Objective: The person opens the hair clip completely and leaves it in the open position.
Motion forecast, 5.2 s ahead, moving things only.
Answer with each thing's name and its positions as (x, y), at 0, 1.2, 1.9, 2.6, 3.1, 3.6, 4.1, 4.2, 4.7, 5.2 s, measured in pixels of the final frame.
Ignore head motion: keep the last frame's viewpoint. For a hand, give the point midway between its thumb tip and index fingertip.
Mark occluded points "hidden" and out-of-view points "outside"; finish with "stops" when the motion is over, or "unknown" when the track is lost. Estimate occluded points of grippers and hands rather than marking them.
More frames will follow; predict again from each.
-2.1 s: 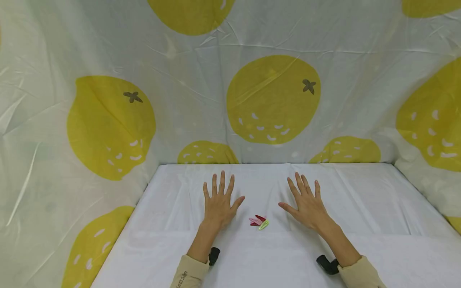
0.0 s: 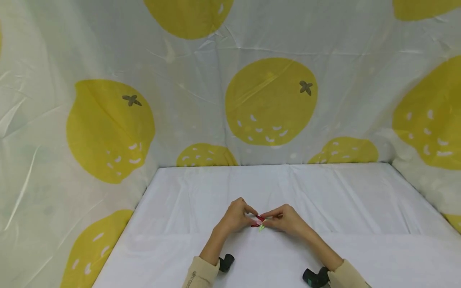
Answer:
red snap hair clip: (261, 218) (261, 215) (263, 204) (263, 203) (264, 203) (263, 202) (263, 200) (262, 196) (259, 184) (259, 184)
left hand: (252, 220) (250, 214) (252, 206) (252, 204) (253, 204) (253, 205) (252, 202) (252, 197) (250, 185) (250, 185)
right hand: (258, 222) (258, 219) (261, 208) (263, 205) (263, 206) (263, 205) (263, 201) (263, 197) (260, 184) (260, 185)

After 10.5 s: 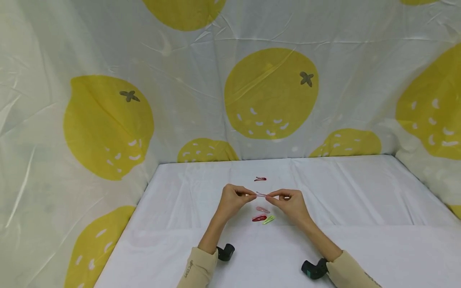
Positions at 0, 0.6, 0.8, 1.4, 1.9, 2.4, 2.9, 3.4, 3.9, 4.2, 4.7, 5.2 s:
pink snap hair clip: (261, 195) (262, 182) stops
left hand: (252, 197) (252, 183) (252, 183) (251, 183) (251, 184) (250, 192) (251, 206) (252, 209) (254, 205) (256, 206) (257, 207) (256, 210)
right hand: (263, 198) (263, 184) (263, 182) (262, 183) (262, 183) (262, 187) (263, 211) (262, 213) (258, 210) (257, 211) (256, 205) (258, 206)

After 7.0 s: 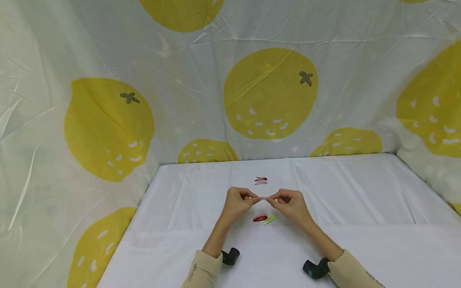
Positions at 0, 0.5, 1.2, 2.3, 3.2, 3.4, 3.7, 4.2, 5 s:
pink snap hair clip: (263, 198) (263, 198) (263, 196) (261, 187) stops
red snap hair clip: (260, 218) (260, 218) (260, 218) (260, 218) (260, 218) (260, 218) (260, 218) (262, 219) (263, 210)
left hand: (255, 201) (255, 199) (253, 200) (250, 189) (248, 195) (250, 207) (252, 219) (253, 219) (252, 212)
right hand: (264, 202) (264, 201) (264, 200) (261, 187) (266, 193) (267, 202) (262, 215) (263, 220) (264, 213)

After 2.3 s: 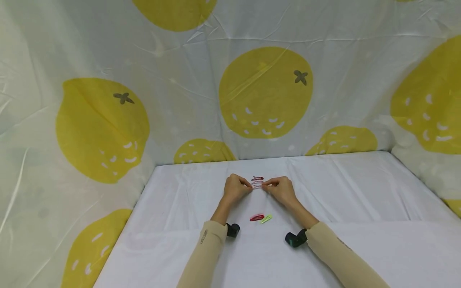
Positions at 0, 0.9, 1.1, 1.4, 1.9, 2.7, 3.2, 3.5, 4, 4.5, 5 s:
red snap hair clip: (257, 218) (257, 218) (257, 218) (257, 218) (259, 218) (260, 209) (260, 205) (259, 205) (260, 204) (259, 203) (260, 200)
left hand: (247, 189) (245, 195) (246, 206) (249, 218) (249, 219) (248, 211) (249, 207) stops
right hand: (258, 187) (262, 192) (264, 202) (259, 215) (259, 219) (261, 212) (259, 207) (259, 208) (260, 207) (259, 206) (259, 203)

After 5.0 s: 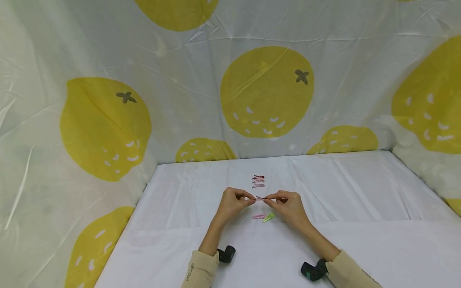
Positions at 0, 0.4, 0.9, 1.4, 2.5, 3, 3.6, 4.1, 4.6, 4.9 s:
red snap hair clip: (260, 198) (260, 199) (259, 194) (258, 189) stops
pink snap hair clip: (258, 217) (258, 217) (258, 217) (258, 217) (258, 217) (260, 218) (261, 209) (260, 206) stops
left hand: (250, 202) (250, 202) (249, 197) (248, 192) (247, 212) (251, 219) (252, 213) (252, 206) stops
right hand: (260, 202) (261, 200) (260, 195) (259, 189) (268, 202) (262, 220) (261, 212) (260, 208) stops

